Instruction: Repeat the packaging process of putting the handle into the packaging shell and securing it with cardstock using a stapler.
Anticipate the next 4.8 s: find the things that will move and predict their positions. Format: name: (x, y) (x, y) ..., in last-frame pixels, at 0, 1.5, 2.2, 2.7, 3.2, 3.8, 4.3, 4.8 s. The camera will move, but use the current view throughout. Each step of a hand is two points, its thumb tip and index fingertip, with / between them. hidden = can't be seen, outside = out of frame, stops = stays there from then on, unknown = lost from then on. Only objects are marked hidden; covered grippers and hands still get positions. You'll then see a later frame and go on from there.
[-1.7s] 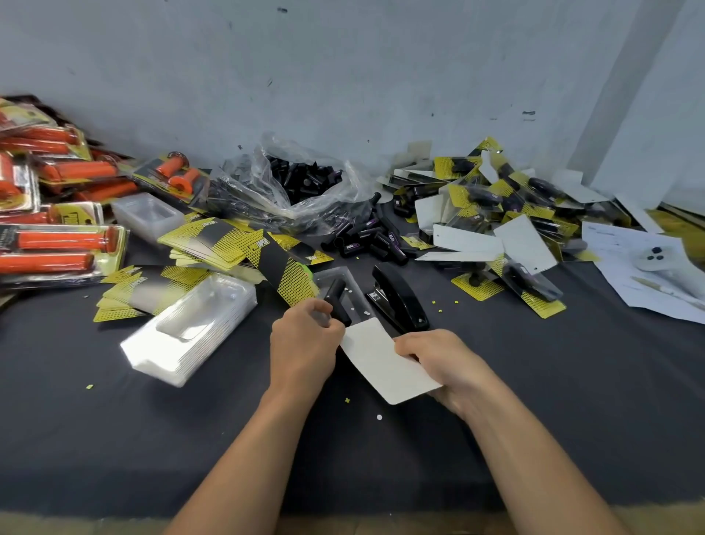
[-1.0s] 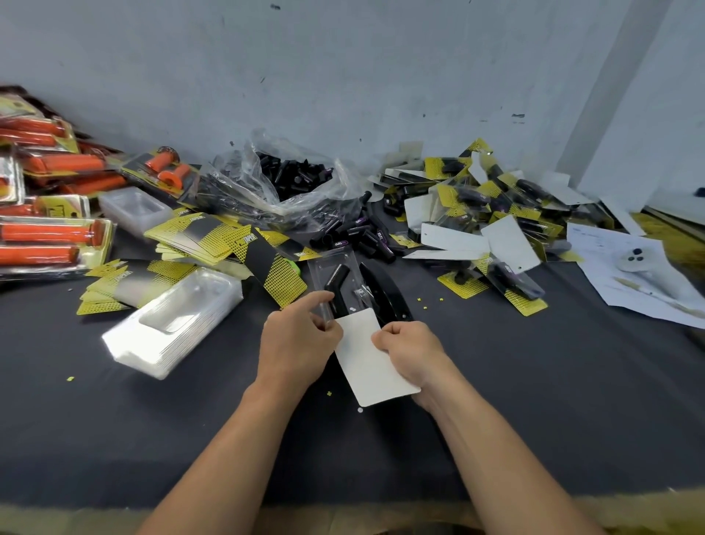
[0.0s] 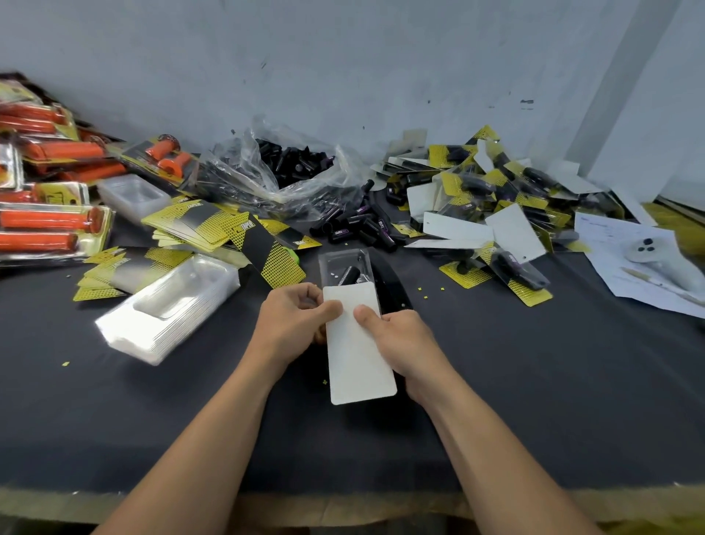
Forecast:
yellow and black backing card with white back: (358, 343) (355, 291) (316, 306) (322, 303) (320, 300) (296, 283) (285, 273) (301, 268)
clear shell with black handle inside: (348, 276) hidden (316, 303) (323, 302) (318, 299) (293, 283) (278, 274) (297, 276)
black stapler: (392, 289) (392, 289) (392, 289) (392, 289) (367, 283) (362, 288) (329, 324) (331, 323)
left hand: (337, 306)/(326, 313) (331, 286)/(320, 271) (314, 291)/(316, 286) (320, 291)/(326, 285) (317, 291)/(319, 278) (288, 275)/(289, 262) (270, 266)/(282, 252) (290, 273)/(295, 253)
right hand: (353, 306)/(362, 342) (376, 332)/(370, 339) (338, 325)/(342, 329) (340, 341)/(341, 336) (384, 268)/(380, 289) (336, 300)/(371, 281) (314, 349)/(335, 322) (319, 334)/(336, 326)

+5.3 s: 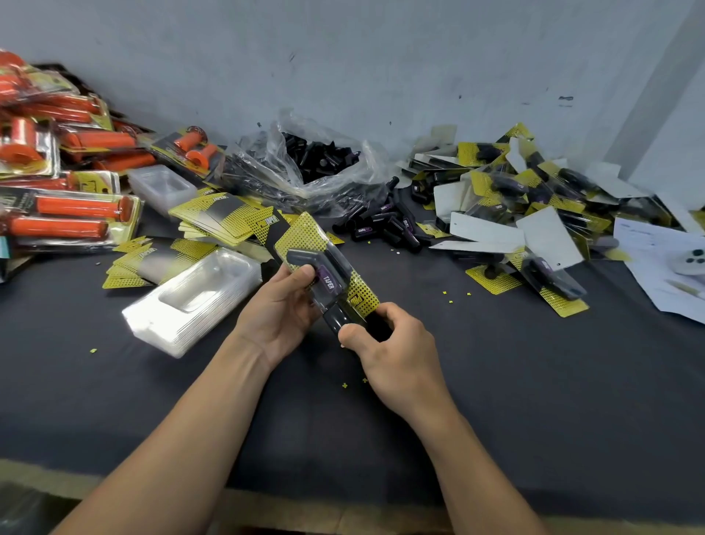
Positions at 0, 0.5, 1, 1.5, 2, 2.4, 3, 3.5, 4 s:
yellow and black backing card with white back: (325, 268) (324, 269) (322, 268) (323, 269) (325, 277) (321, 280) (333, 285) (343, 284) (575, 271)
clear shell with black handle inside: (322, 276) (320, 274) (319, 275) (318, 278) (321, 280) (317, 275) (334, 283) (344, 279) (577, 262)
black stapler: (355, 321) (356, 321) (355, 318) (379, 348) (382, 349) (408, 317) (418, 312) stops
left hand: (314, 272)/(321, 254) (314, 269)/(321, 252) (313, 271)/(322, 253) (313, 272)/(322, 255) (315, 270)/(322, 258) (310, 267)/(316, 255) (323, 269)/(332, 263) (318, 284)/(316, 268) (323, 283)/(334, 271)
right hand: (344, 328)/(360, 327) (344, 324)/(360, 324) (343, 316)/(361, 326) (347, 316)/(362, 328) (347, 318)/(359, 326) (401, 288)/(407, 322) (349, 320)/(341, 314) (347, 318)/(343, 321) (346, 263)/(343, 256)

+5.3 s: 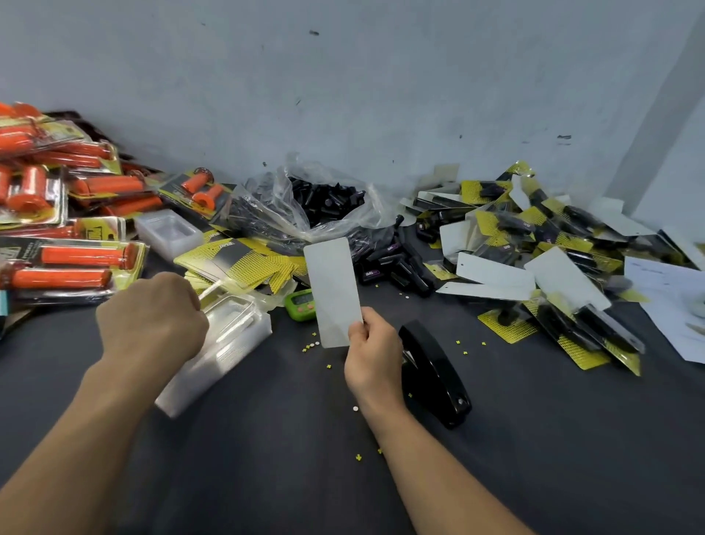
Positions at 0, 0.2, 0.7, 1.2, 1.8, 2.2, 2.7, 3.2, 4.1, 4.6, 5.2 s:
yellow and black backing card with white back: (334, 292) (332, 291) (396, 245) (412, 302) (407, 317) (407, 317) (407, 317) (407, 317) (407, 317) (410, 321) (435, 269)
clear plastic packaging shell: hidden hidden (363, 278) (352, 296) (371, 290) (371, 288) (373, 289) (384, 308) (396, 300) (353, 292) (359, 287)
black angled handle: hidden hidden hidden hidden (417, 265) (420, 271) (412, 263) (394, 295) (388, 292) (344, 278) (349, 277)
left hand: (182, 313)/(193, 307) (177, 288)/(194, 266) (345, 279)/(352, 283) (333, 292)/(330, 286) (351, 288)/(356, 267) (356, 313)/(359, 297) (362, 287)/(362, 267) (377, 296)/(398, 284) (391, 318)/(399, 292) (350, 306)/(342, 284) (352, 297)/(341, 283)
right hand: (363, 326)/(355, 339) (361, 329)/(349, 337) (435, 269)/(408, 262) (445, 339)/(414, 315) (423, 300)/(422, 293) (429, 278)/(429, 277) (420, 268)/(415, 249) (396, 301)/(375, 283) (386, 286)/(390, 295) (419, 338)/(389, 299) (448, 287)/(429, 277)

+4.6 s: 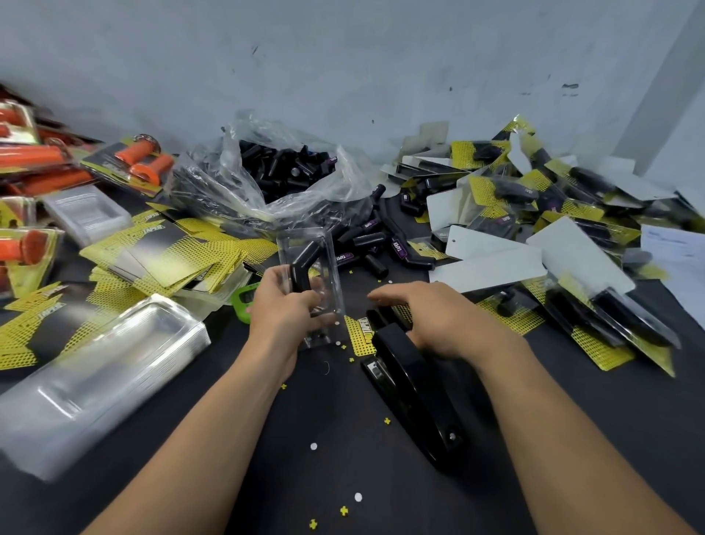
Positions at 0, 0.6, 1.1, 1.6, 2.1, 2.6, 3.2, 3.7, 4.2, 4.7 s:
yellow and black backing card with white back: (383, 329) (416, 255) (436, 274) (447, 277) (417, 262) (440, 283) (386, 266) (414, 265) (371, 307) (376, 318)
clear plastic packaging shell: (311, 287) (319, 280) (341, 294) (355, 299) (356, 298) (357, 304) (357, 304) (357, 304) (352, 288) (344, 290)
black angled handle: (304, 267) (310, 265) (330, 283) (346, 288) (348, 288) (346, 299) (346, 299) (346, 299) (344, 280) (328, 284)
left hand: (316, 300)/(304, 272) (317, 289)/(303, 272) (331, 283)/(310, 271) (334, 290)/(326, 272) (330, 289)/(330, 285) (376, 309)/(380, 268) (334, 276)/(343, 271) (308, 267)/(322, 278) (332, 302)/(331, 314) (334, 300)/(315, 295)
right hand: (401, 337)/(364, 289) (436, 273)/(413, 261) (417, 284)/(415, 284) (409, 280)/(404, 289) (406, 290)/(396, 258) (415, 262)/(422, 274) (420, 271)/(422, 264) (438, 309)/(435, 291) (420, 328)/(392, 314) (420, 331)/(431, 339)

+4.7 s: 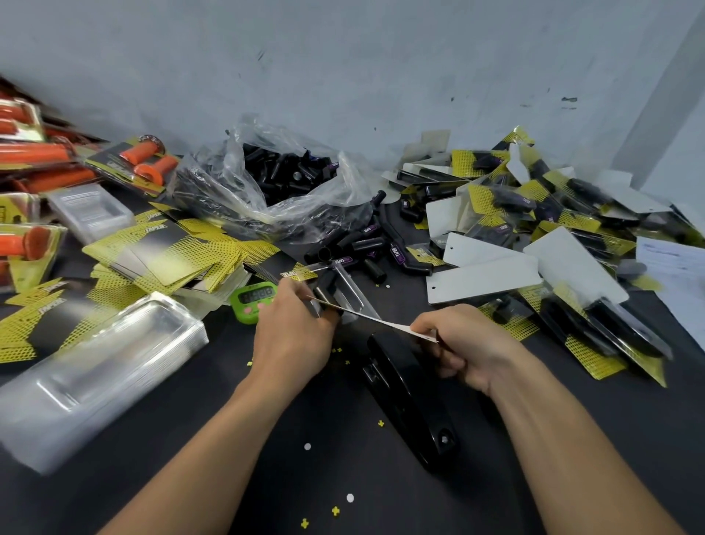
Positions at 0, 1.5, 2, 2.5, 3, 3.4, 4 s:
yellow and black backing card with white back: (372, 320) (371, 312) (373, 312) (395, 311) (385, 322) (380, 323) (397, 347)
clear plastic packaging shell: (342, 292) (332, 286) (335, 284) (330, 287) (323, 287) (323, 285) (356, 281)
black angled handle: (326, 286) (314, 278) (323, 276) (321, 278) (319, 280) (318, 282) (348, 283)
left hand: (331, 303)/(313, 297) (324, 315)/(309, 303) (329, 305)/(331, 290) (333, 299)/(328, 306) (320, 300)/(315, 306) (325, 301)/(318, 298) (338, 319)/(335, 295)
right hand: (416, 336)/(426, 344) (427, 334)/(401, 325) (427, 332)/(403, 327) (439, 322)/(428, 322) (438, 327)/(428, 330) (430, 335)/(418, 339) (391, 323)/(392, 338)

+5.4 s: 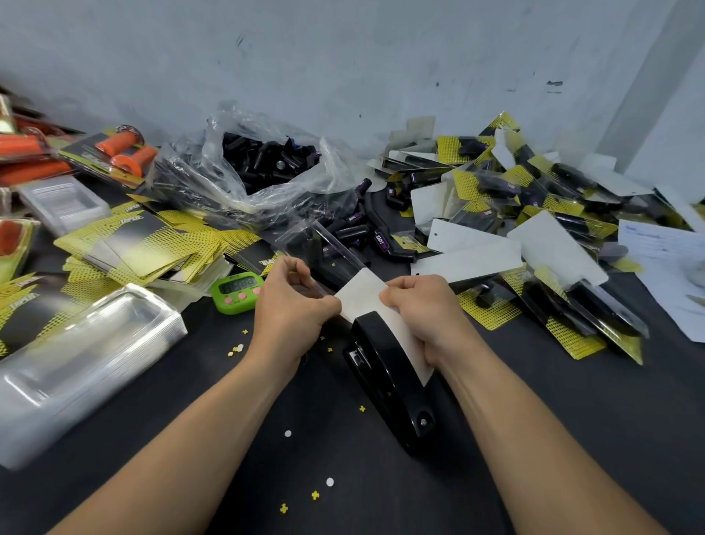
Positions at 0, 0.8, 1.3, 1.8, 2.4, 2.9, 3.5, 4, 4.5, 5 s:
yellow and black backing card with white back: (386, 320) (379, 313) (375, 310) (364, 299) (365, 305) (371, 309) (366, 292) (362, 294) (377, 255) (331, 303)
clear plastic packaging shell: (321, 261) (327, 260) (327, 250) (328, 252) (315, 257) (312, 260) (304, 254) (311, 267) (319, 280) (326, 294)
black angled handle: (322, 265) (328, 262) (328, 255) (327, 252) (313, 262) (311, 264) (308, 251) (316, 263) (324, 274) (333, 285)
left hand: (335, 306)/(313, 278) (340, 305)/(322, 263) (350, 311)/(318, 234) (343, 287)/(310, 255) (327, 285)/(306, 268) (331, 266)/(311, 252) (308, 282)/(301, 257) (303, 277)/(306, 267) (301, 268)/(301, 270) (325, 268)/(333, 280)
right hand: (384, 298)/(376, 299) (372, 311)/(377, 313) (374, 307)/(382, 315) (364, 290)/(380, 318) (375, 287)/(372, 301) (380, 313)/(373, 307) (391, 294)/(382, 284) (388, 294)/(394, 294) (416, 272)/(406, 275) (353, 321)/(340, 310)

